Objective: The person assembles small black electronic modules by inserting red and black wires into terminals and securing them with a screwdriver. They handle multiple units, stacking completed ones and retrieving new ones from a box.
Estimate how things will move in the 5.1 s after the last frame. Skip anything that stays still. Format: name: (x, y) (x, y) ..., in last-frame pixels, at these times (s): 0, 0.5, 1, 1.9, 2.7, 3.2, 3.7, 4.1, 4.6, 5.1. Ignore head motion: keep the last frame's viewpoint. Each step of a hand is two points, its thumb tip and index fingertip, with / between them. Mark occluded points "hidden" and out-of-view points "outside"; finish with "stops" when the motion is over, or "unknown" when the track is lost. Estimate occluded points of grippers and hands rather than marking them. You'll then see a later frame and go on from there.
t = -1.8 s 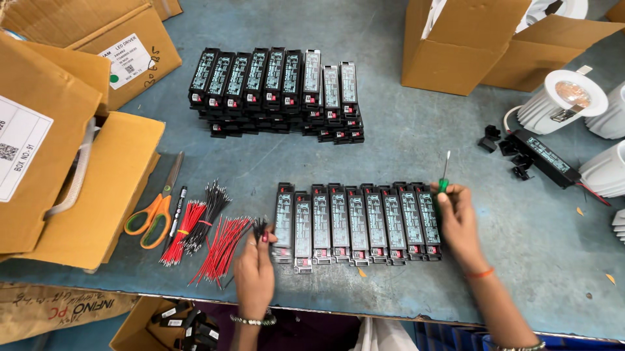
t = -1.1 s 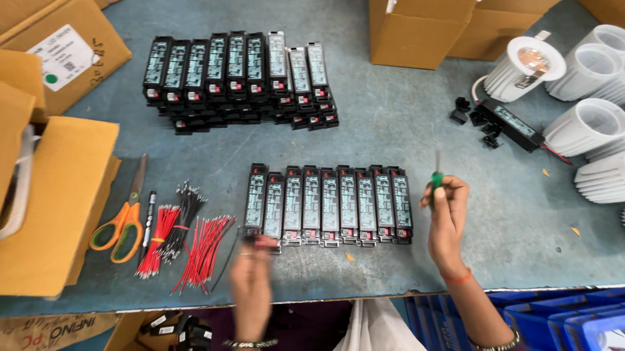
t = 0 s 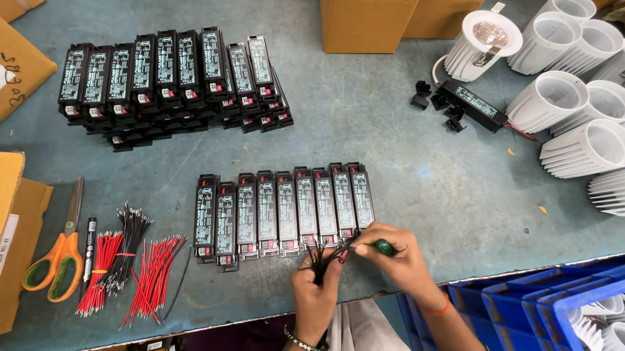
handful of short black wires: (320, 261) (376, 270) (379, 269) (377, 263) (379, 265) (375, 262) (293, 249) (305, 252) (342, 270) (362, 277)
single black wire: (347, 243) (397, 234) hidden hidden hidden hidden (352, 270) stops
left hand: (340, 259)/(341, 257) (361, 261)/(362, 249) (364, 257)/(365, 248) (361, 255)/(364, 244) (363, 258)/(365, 240) (365, 260)/(365, 236) (305, 252)/(306, 239) (315, 252)/(324, 246) (329, 265)/(333, 249) (345, 272)/(347, 248)
right hand: (356, 249)/(354, 247) (441, 204)/(431, 225) (407, 192)/(407, 230) (406, 196)/(408, 234) (394, 197)/(402, 233) (398, 196)/(403, 231) (398, 196)/(402, 231) (390, 204)/(402, 232) (392, 207)/(399, 236) (384, 200)/(385, 235)

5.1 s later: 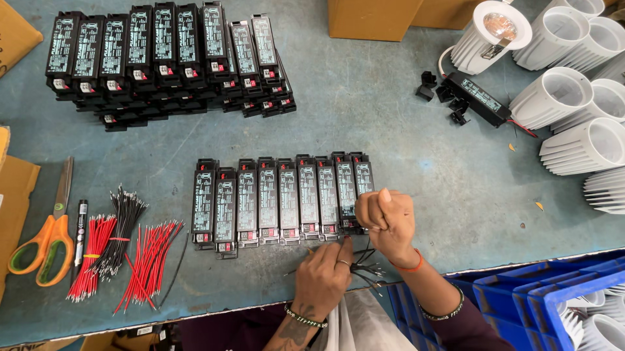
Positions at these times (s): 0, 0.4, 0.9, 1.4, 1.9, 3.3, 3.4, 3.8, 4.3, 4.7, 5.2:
handful of short black wires: (361, 269) (364, 269) (365, 265) (362, 263) (356, 259) (283, 264) (282, 264) (332, 276) (344, 274) (346, 276) (348, 272)
left hand: (344, 263)/(348, 240) (346, 261)/(350, 240) (347, 259)/(351, 236) (345, 256)/(349, 235) (341, 261)/(346, 230) (297, 253)/(294, 240) (294, 252)/(291, 245) (322, 257)/(317, 250) (324, 259)/(326, 245) stops
right hand: (389, 192)/(388, 228) (383, 192)/(383, 227) (378, 193)/(381, 227) (375, 195)/(380, 227) (377, 190)/(380, 223) (371, 207)/(379, 238) (370, 208)/(380, 238) (366, 204)/(373, 236) (362, 197)/(366, 231) (361, 199)/(364, 233) (357, 201)/(360, 234)

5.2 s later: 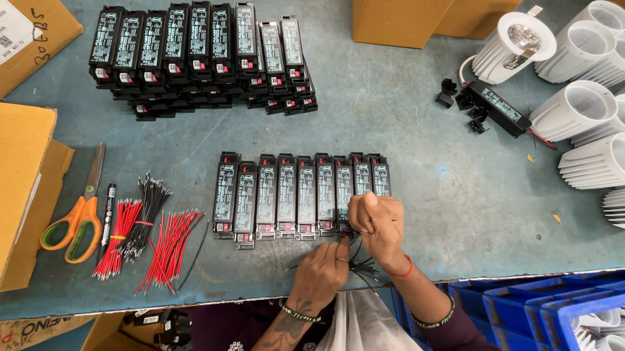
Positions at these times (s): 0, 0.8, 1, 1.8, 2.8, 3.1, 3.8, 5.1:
handful of short black wires: (359, 268) (356, 261) (331, 259) (326, 270) (342, 262) (344, 259) (338, 259) (262, 261)
single black wire: hidden hidden hidden (315, 247) hidden hidden hidden (299, 273)
left hand: (338, 253)/(341, 240) (338, 253)/(348, 229) (316, 254)/(327, 223) (308, 266)/(317, 244) (324, 259)/(327, 238) (328, 256)/(328, 237) (324, 257)/(325, 229) (278, 252)/(285, 254)
right hand: (373, 197)/(374, 230) (369, 196)/(373, 228) (372, 194)/(377, 227) (373, 192)/(377, 225) (354, 191)/(359, 224) (348, 193)/(354, 225) (345, 193)/(352, 225) (286, 236)/(287, 232)

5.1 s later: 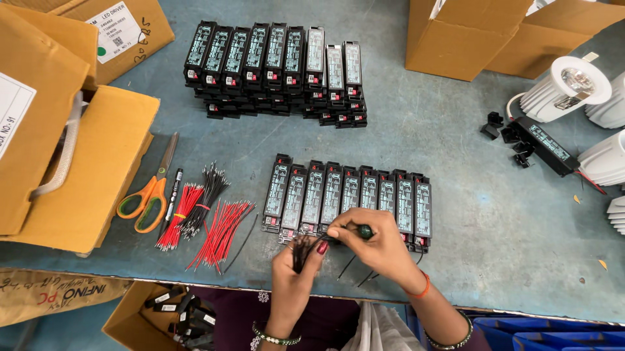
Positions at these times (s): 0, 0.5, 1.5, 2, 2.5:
green-handled screwdriver: (364, 232) (373, 229) (375, 213) hidden hidden
handful of short black wires: (302, 253) (291, 257) (354, 268) (358, 265) (355, 259)
single black wire: (319, 239) (330, 240) (353, 248) hidden hidden
left hand: (318, 246)/(324, 250) (318, 248)/(321, 248) (341, 264)/(344, 241) (346, 265)/(347, 238) (349, 257)/(347, 231)
right hand: (331, 230)/(332, 227) (346, 229)/(348, 232) (382, 190)/(368, 221) (375, 194)/(360, 222) (370, 195)/(358, 223)

